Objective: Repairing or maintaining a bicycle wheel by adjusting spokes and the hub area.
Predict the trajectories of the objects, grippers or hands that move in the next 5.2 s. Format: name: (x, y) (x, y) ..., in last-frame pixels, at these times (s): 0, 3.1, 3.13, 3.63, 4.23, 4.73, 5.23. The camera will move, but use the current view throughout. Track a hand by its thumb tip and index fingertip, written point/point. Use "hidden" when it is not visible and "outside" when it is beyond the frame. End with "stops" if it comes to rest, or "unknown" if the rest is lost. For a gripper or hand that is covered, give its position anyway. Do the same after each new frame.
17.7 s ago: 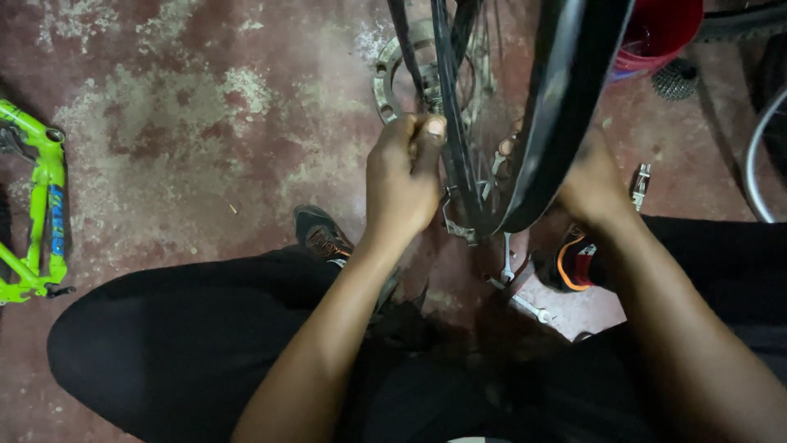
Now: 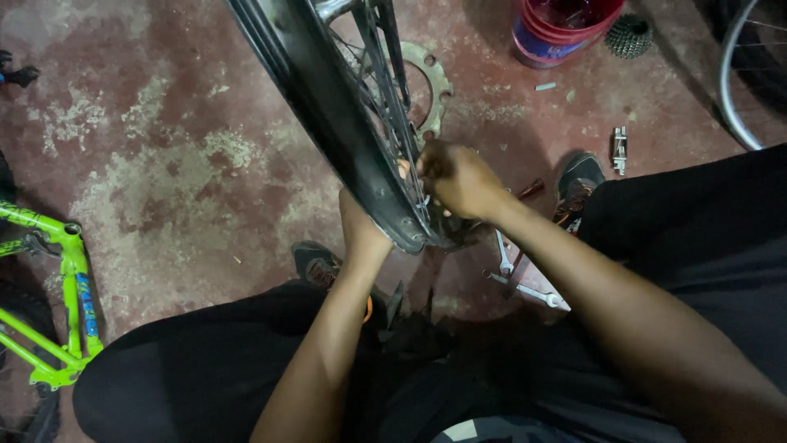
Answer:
black spoked bicycle wheel: (344, 117) (338, 119) (340, 119) (353, 119) (363, 122) (418, 109) (429, 113)
small metal spoke wrench: (425, 197) (419, 193) (420, 193) (421, 191) (427, 203) (449, 202) (470, 201)
right hand: (418, 185)/(424, 171) (429, 200)/(415, 185) (429, 201)/(415, 185) (423, 210)/(412, 186) (424, 214)/(410, 190) (471, 205)/(446, 193) (468, 193)/(454, 169)

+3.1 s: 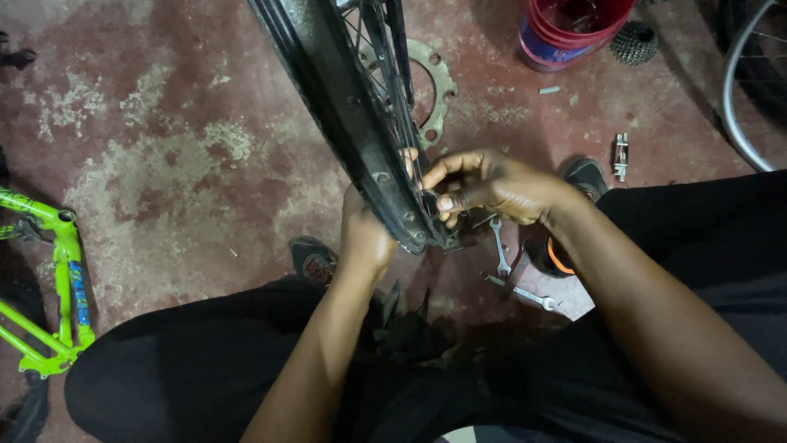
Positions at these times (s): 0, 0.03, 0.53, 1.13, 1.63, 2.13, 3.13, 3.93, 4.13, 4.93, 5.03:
black spoked bicycle wheel: (350, 117) (352, 117) (364, 117) (376, 122) (432, 111) (444, 116) (418, 133) (417, 111) (420, 103) (380, 131) (391, 124)
small metal spoke wrench: (429, 197) (431, 197) (430, 195) (437, 207) (458, 207) (479, 207) hidden hidden hidden hidden hidden
right hand: (440, 205)/(425, 188) (439, 205)/(425, 188) (432, 214)/(422, 189) (433, 218)/(419, 193) (480, 211)/(456, 198) (478, 199)/(465, 173) (482, 179)/(479, 176) (486, 180)/(490, 169) (489, 162)/(493, 154) (470, 173)/(470, 179) (471, 174)/(471, 174)

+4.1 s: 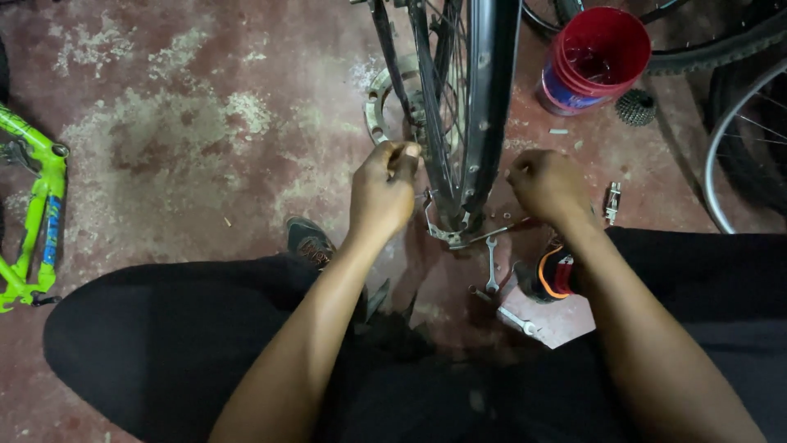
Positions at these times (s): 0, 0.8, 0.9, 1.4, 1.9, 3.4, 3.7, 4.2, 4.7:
black spoked bicycle wheel: (482, 98) (480, 93) (481, 95) (480, 99) (482, 100) (499, 91) (501, 89) (497, 81) (486, 86)
small metal spoke wrench: hidden hidden hidden hidden hidden hidden hidden (513, 200) (537, 237)
left hand: (411, 152)/(417, 151) (391, 130)/(418, 123) (394, 128)/(415, 130) (409, 140)/(420, 148) (413, 145)/(421, 154) (402, 139)/(411, 150) (405, 141)/(415, 149) (437, 166)/(437, 158) (455, 202)/(452, 181)
right hand: (512, 177)/(514, 173) (504, 177)/(502, 183) (504, 179)/(502, 180) (496, 183)/(496, 183) (507, 183)/(502, 180) (499, 181)/(509, 185) (494, 176)/(495, 181) (506, 164)/(499, 173) (515, 204)/(522, 192)

